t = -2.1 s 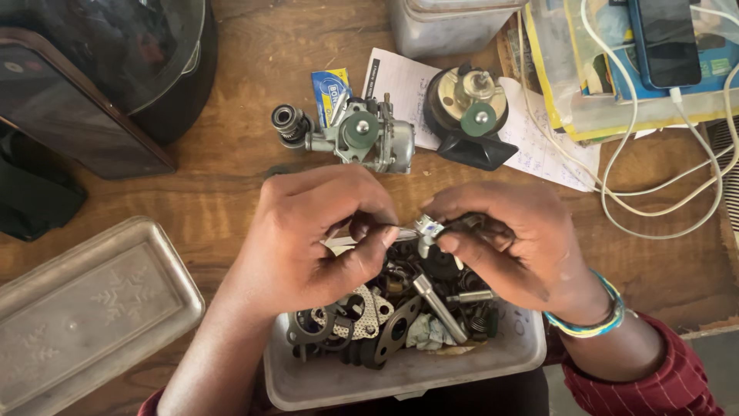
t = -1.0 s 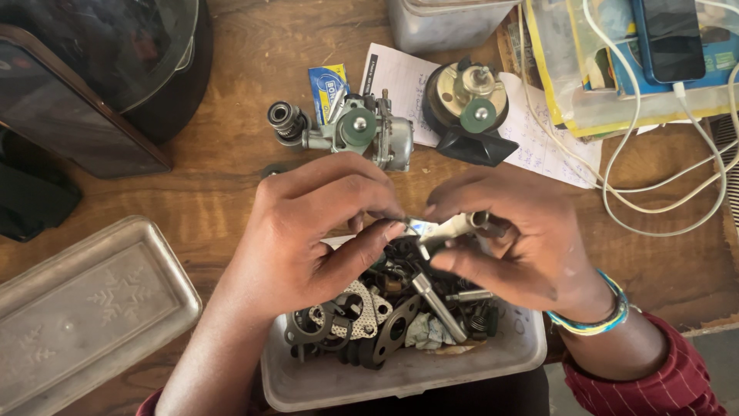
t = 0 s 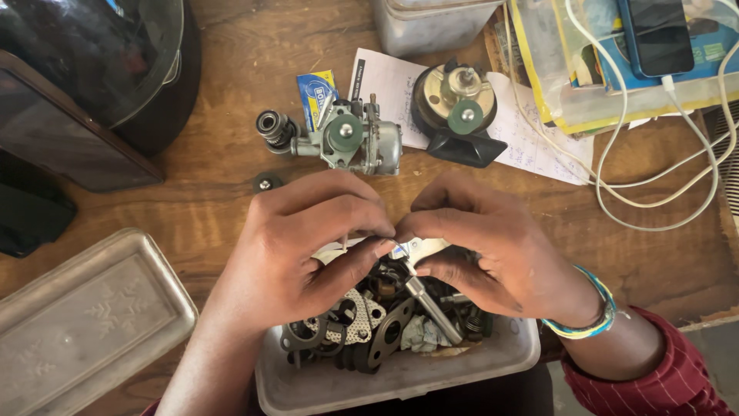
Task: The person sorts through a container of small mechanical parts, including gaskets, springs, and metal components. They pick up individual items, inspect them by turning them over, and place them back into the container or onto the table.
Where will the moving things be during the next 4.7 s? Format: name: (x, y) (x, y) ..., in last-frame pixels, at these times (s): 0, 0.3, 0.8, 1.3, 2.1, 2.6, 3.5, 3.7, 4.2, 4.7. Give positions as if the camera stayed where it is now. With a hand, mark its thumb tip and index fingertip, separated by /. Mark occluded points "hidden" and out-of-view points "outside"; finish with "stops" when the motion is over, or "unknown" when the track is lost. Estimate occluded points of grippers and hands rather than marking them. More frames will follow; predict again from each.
thin wire ring: hidden hidden (353, 205) (376, 234) (393, 244) (376, 250) (392, 255) (396, 254) (329, 173) (340, 177)
silver metal rocker arm: (420, 248) (418, 252) (420, 254) (410, 263) (422, 244) (419, 291) hidden hidden hidden hidden
left hand: (385, 243)/(382, 229) (384, 244)/(379, 233) (326, 197)/(320, 185) (355, 223)/(351, 212) (369, 248)/(366, 238) (346, 244)/(341, 238) (369, 250)/(361, 245) (372, 250)/(364, 245) (286, 167)/(287, 172) (304, 169)/(298, 177)
right hand: (412, 273)/(402, 238) (413, 279)/(400, 242) (415, 282)/(418, 248) (412, 282)/(454, 236) (414, 266)/(418, 236) (409, 329)/(381, 283) (417, 296)/(365, 278) (428, 303)/(369, 296) (430, 302)/(395, 291) (434, 306)/(388, 292)

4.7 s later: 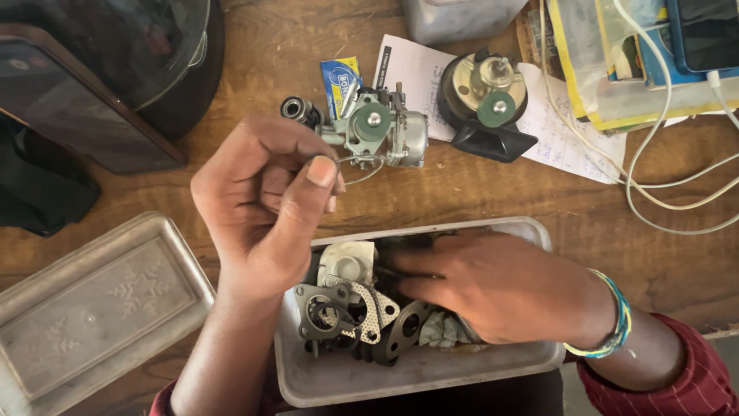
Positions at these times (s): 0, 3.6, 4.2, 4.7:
thin wire ring: (359, 170) hidden (413, 234) (406, 215)
right hand: (455, 302)/(408, 287) (428, 293)/(392, 285) (422, 292)/(417, 272) (443, 226)/(445, 200)

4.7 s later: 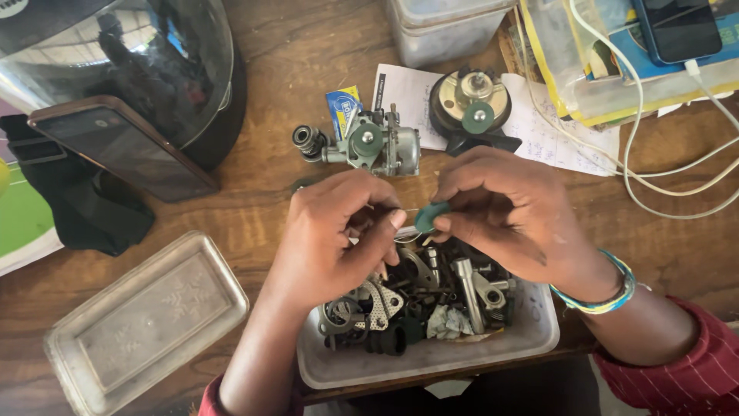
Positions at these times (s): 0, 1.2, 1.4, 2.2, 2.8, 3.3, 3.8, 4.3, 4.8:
thin wire ring: (409, 213) (423, 221) (425, 221) (415, 230) (408, 237) (411, 233) (423, 237) (441, 220) (443, 234)
green disc: (431, 216) (423, 217) (426, 216) (422, 221) (403, 241) (403, 236) (403, 231) (413, 240) (412, 257)
left hand: (395, 216)/(393, 214) (408, 220)/(401, 205) (407, 219)/(400, 204) (415, 226)/(409, 210) (400, 250)/(384, 230) (406, 241)/(392, 223) (405, 231)/(392, 214) (415, 252)/(405, 220) (420, 269)/(414, 243)
right hand: (446, 221)/(444, 197) (444, 219)/(452, 204) (443, 217)/(456, 207) (431, 230)/(438, 215) (424, 258)/(435, 236) (429, 256)/(441, 243) (440, 260)/(456, 246) (459, 221)/(473, 218) (464, 216)/(474, 214)

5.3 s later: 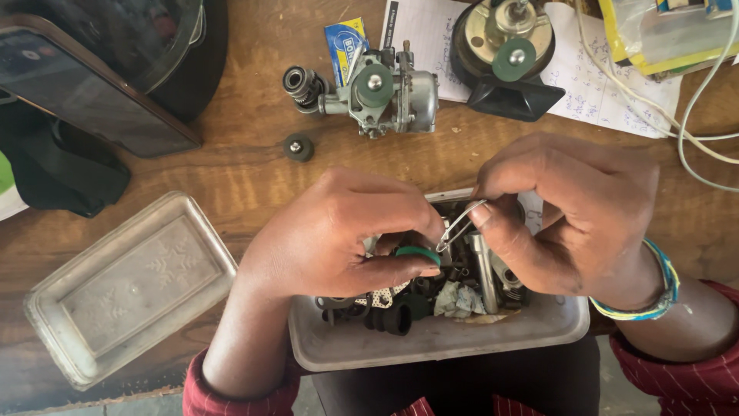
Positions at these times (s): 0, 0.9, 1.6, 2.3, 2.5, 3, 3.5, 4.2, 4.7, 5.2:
thin wire ring: (461, 225) (436, 246) (446, 214) (432, 142) (424, 145) (425, 151) (416, 158) hidden hidden (404, 255)
green disc: (417, 254) (418, 255) (404, 247) (394, 202) (383, 208) (388, 215) (424, 192) (482, 154) (434, 221) (394, 202)
green disc: hidden hidden hidden hidden hidden (415, 242) (436, 183) (492, 155) (442, 223) (403, 205)
left hand: (432, 273)/(430, 239) (427, 277)/(435, 238) (415, 223)/(403, 215) (399, 180)/(385, 164) (394, 186)/(375, 171) (393, 194)/(376, 174) (412, 194)/(398, 179) (405, 229)/(396, 222) (421, 259)/(428, 190) (396, 227)/(403, 170)
right hand: (477, 196)/(493, 195) (462, 213)/(479, 199) (458, 248)/(481, 221) (432, 308)/(423, 294) (429, 314)/(421, 300) (428, 244)/(436, 223) (451, 189)/(454, 164) (472, 175)/(486, 134) (440, 264)/(435, 233) (551, 328)/(569, 322)

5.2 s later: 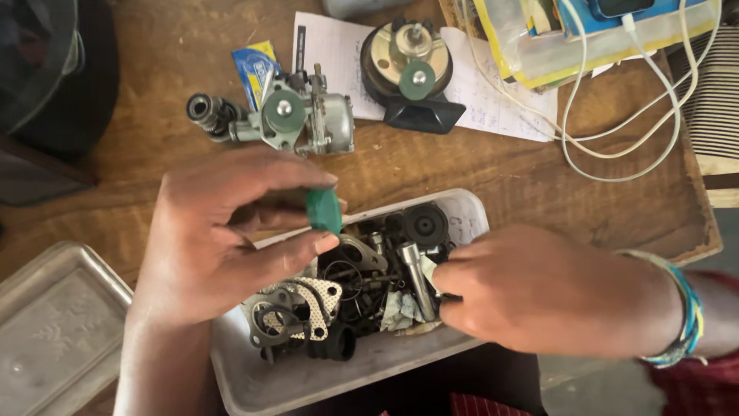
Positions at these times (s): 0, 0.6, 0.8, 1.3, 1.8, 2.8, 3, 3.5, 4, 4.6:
green disc: (319, 210) (318, 195) (311, 188) (312, 173) (325, 186) hidden hidden hidden hidden (292, 135)
green disc: (329, 213) (329, 197) (321, 191) (323, 174) (336, 189) hidden hidden hidden hidden (301, 134)
green disc: hidden (451, 331) (391, 213) (335, 176) (347, 192) hidden hidden hidden hidden (309, 133)
grey oval metal flange gasket: (361, 253) (361, 253) (361, 253) (361, 253) (361, 253) hidden hidden hidden hidden (351, 238)
left hand: (324, 237)/(324, 176) (326, 228)/(324, 166) (311, 210)/(314, 152) (313, 203)/(315, 139) (335, 205)/(312, 114) (345, 214)/(334, 114) (347, 215)/(329, 124) (351, 222)/(329, 130) (346, 213)/(309, 127) (316, 161)/(259, 101)
right hand: (488, 321)/(503, 312) (480, 314)/(478, 303) (429, 218)/(437, 204) (351, 199)/(365, 178) (345, 211)/(334, 162) (338, 219)/(324, 178) (333, 221)/(325, 182) (339, 234)/(328, 183) (349, 231)/(349, 180) (398, 241)/(341, 215)

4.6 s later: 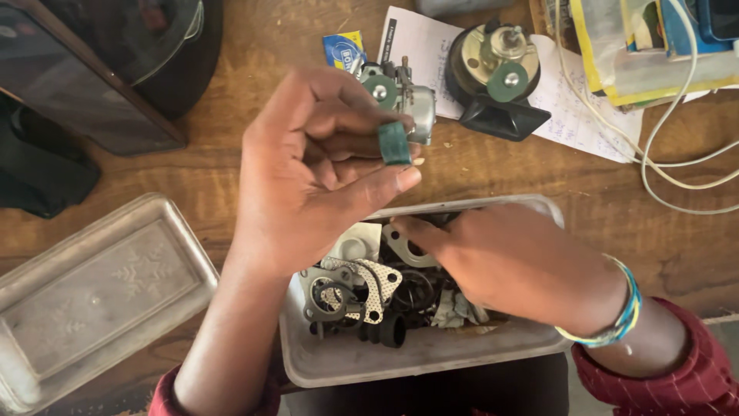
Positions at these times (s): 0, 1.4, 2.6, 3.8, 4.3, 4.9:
green disc: (387, 143) (390, 172) (396, 197) (411, 202) stops
green disc: (395, 143) (397, 173) (403, 199) (416, 206) stops
green disc: (403, 143) (406, 174) (407, 200) (422, 209) stops
green disc with pale rim: hidden (426, 199) (430, 200) (430, 214) stops
grey oval metal flange gasket: (411, 245) (446, 277) stops
left hand: (405, 171)/(362, 109) (406, 199)/(399, 138) (399, 232)/(406, 170) (413, 232)/(405, 160) (416, 232)/(404, 165) (421, 234)/(389, 165)
right hand: (461, 255)/(405, 222) (445, 186)/(450, 175) (431, 235)/(450, 219) (432, 221)/(436, 183) (430, 220)/(435, 188) (427, 235)/(437, 188)

